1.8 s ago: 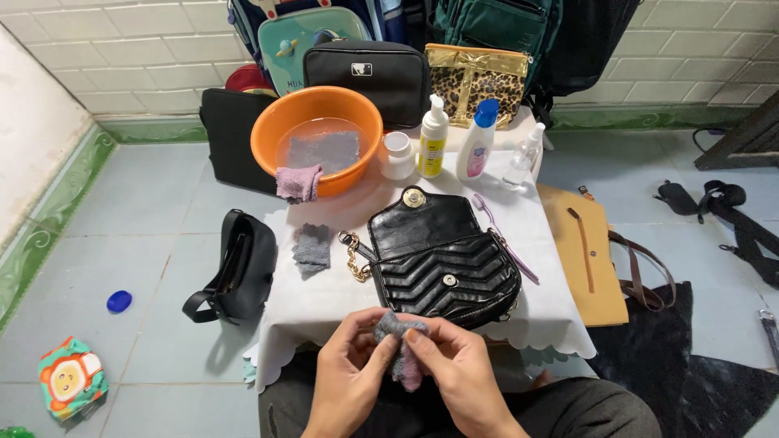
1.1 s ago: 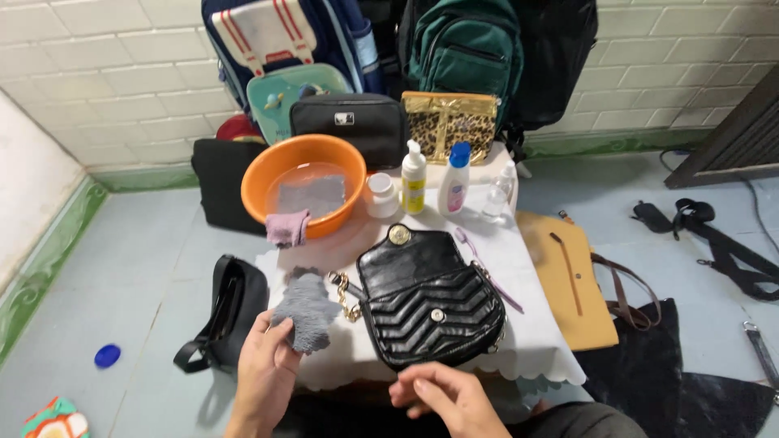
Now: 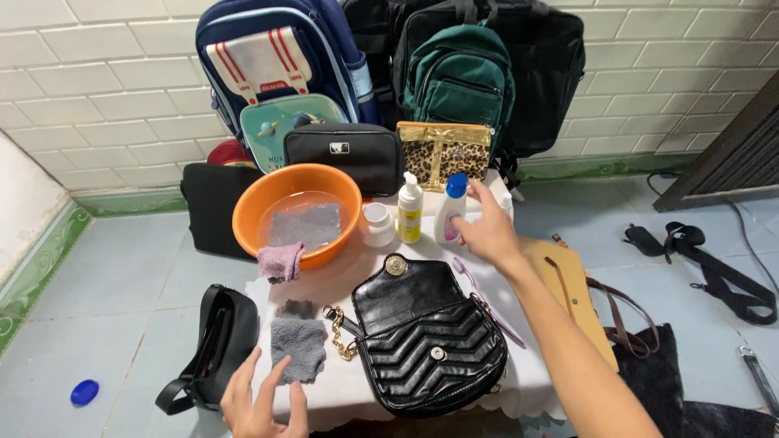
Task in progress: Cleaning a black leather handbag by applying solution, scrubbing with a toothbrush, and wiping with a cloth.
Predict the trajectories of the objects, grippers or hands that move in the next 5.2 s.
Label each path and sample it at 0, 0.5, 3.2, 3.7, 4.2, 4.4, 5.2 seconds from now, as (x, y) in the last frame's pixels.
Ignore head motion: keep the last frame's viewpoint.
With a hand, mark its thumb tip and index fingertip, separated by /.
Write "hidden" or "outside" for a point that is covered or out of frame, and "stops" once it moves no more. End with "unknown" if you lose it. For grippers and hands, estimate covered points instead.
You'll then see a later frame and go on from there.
white bottle with blue cap: (450, 211) (448, 223) (452, 223) (452, 223) (452, 223) (452, 223) (455, 241)
left hand: (296, 391)/(290, 365) (318, 434)/(315, 410) (359, 391)/(357, 368) (361, 388)/(359, 363) (355, 386)/(350, 361) (366, 357)/(363, 332) (445, 307)/(407, 252)
right hand: (460, 224)/(472, 182) (438, 236)/(453, 209) unknown

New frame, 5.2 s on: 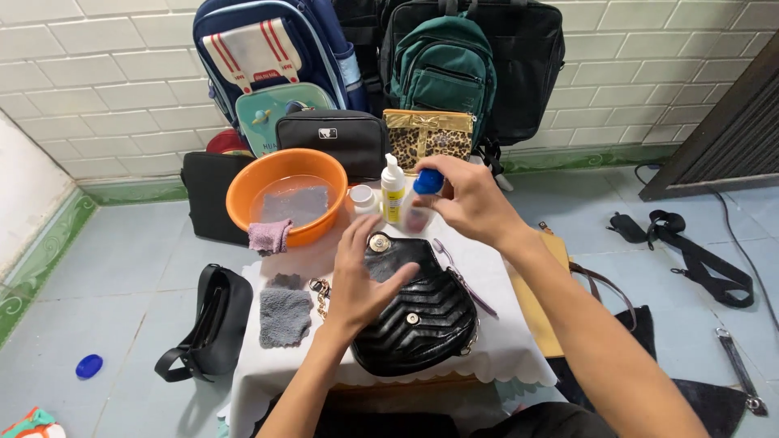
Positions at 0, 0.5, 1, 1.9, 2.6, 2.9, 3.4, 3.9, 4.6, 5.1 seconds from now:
white bottle with blue cap: (421, 202) (377, 276) (365, 295) (334, 256) (342, 257) (341, 257) (341, 254) (344, 252) (338, 238) (353, 285)
left hand: (414, 264)/(379, 214) (393, 321)/(379, 273) (374, 331)/(370, 301) (327, 276)/(329, 243) (337, 273)/(334, 242) (335, 273)/(334, 242) (337, 270)/(336, 240) (340, 269)/(340, 238) (343, 260)/(334, 226) (346, 310)/(349, 267)
right hand: (410, 202)/(412, 168) (403, 238)/(389, 229) (387, 256)/(376, 253) (465, 283)/(468, 274) stops

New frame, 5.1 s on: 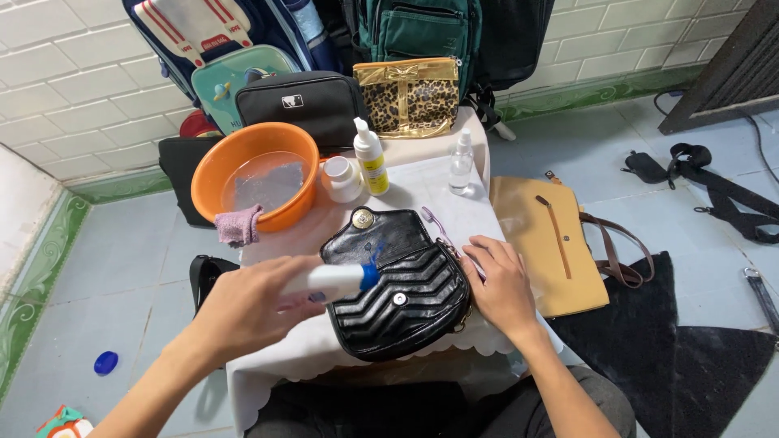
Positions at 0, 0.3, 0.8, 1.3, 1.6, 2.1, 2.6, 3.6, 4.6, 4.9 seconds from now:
white bottle with blue cap: (324, 283) (331, 296) (326, 298) (322, 297) (319, 310) (287, 322) (307, 272) (404, 185) (415, 150) (417, 150)
left hand: (319, 311)/(320, 263) (320, 313)/(326, 272) (316, 315)/(320, 274) (316, 321)/(316, 277) (317, 331)/(313, 287) (288, 349)/(284, 303) (326, 304)/(279, 212) (420, 178)/(404, 123) (430, 152)/(421, 119) (436, 156)/(417, 114)

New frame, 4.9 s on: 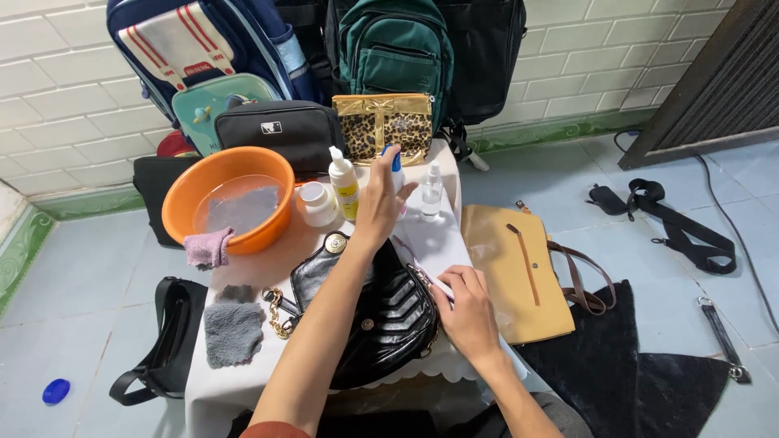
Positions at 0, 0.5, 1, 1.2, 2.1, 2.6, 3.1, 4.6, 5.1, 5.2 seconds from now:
purple toothbrush: (426, 270) (438, 258) (377, 369) (385, 355) (379, 329) (398, 323) (397, 313) (392, 343) (417, 330) (397, 357)
left hand: (413, 185)/(395, 146) (280, 270)/(279, 260) (322, 371)/(319, 360) (341, 376)/(330, 363) (351, 381)/(335, 359) (331, 366)/(316, 329) (333, 363)/(316, 335) (342, 363)/(316, 333) stops
right hand: (434, 290)/(438, 281) (454, 280)/(457, 273) (411, 406)/(403, 380) (419, 394)/(409, 367) (408, 377)/(391, 345) (428, 353)/(415, 326) (423, 349)/(415, 323) (427, 397)/(403, 352) (461, 381)/(435, 345) (452, 407)/(418, 365)

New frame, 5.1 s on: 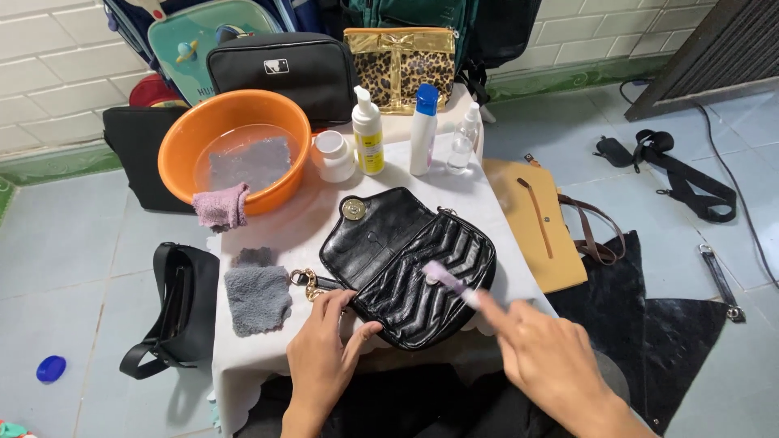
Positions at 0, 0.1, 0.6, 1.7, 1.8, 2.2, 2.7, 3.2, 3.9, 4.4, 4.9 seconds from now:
purple toothbrush: (460, 288) (440, 317) (474, 292) (444, 329) (478, 291) (492, 290) (461, 293) (442, 259) (412, 304) (429, 269) (391, 320)
left hand: (380, 323)/(348, 293) (381, 324)/(348, 295) (420, 358)/(355, 280) (415, 338)/(357, 288) (414, 336)/(356, 288) (412, 339)/(355, 289) (407, 339)/(354, 290) stops
right hand: (505, 337)/(476, 303) (496, 363)/(460, 324) (516, 342)/(485, 308) (497, 365)/(468, 320) (521, 346)/(498, 303) (523, 342)/(503, 304) (513, 326)/(484, 279) (474, 290)/(454, 258) (455, 326)/(423, 296) (456, 317)/(437, 283) (436, 349)/(411, 312)

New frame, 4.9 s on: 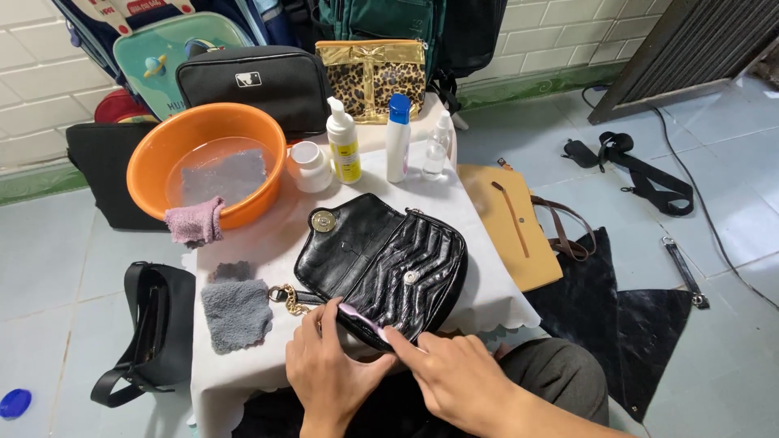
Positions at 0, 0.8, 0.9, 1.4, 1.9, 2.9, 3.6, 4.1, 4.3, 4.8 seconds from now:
purple toothbrush: (375, 328) (415, 307) (430, 272) (410, 328) (423, 271) (438, 231) (444, 269) (458, 264) (457, 272) (452, 310)
right hand: (421, 356)/(395, 320) (466, 331)/(426, 299) (466, 312)/(432, 282) (476, 345)/(433, 323) (455, 311)/(426, 282) (462, 270)/(439, 242) (482, 307)/(456, 267) (488, 314)/(465, 258) (488, 321)/(474, 270) (474, 363)/(466, 308)

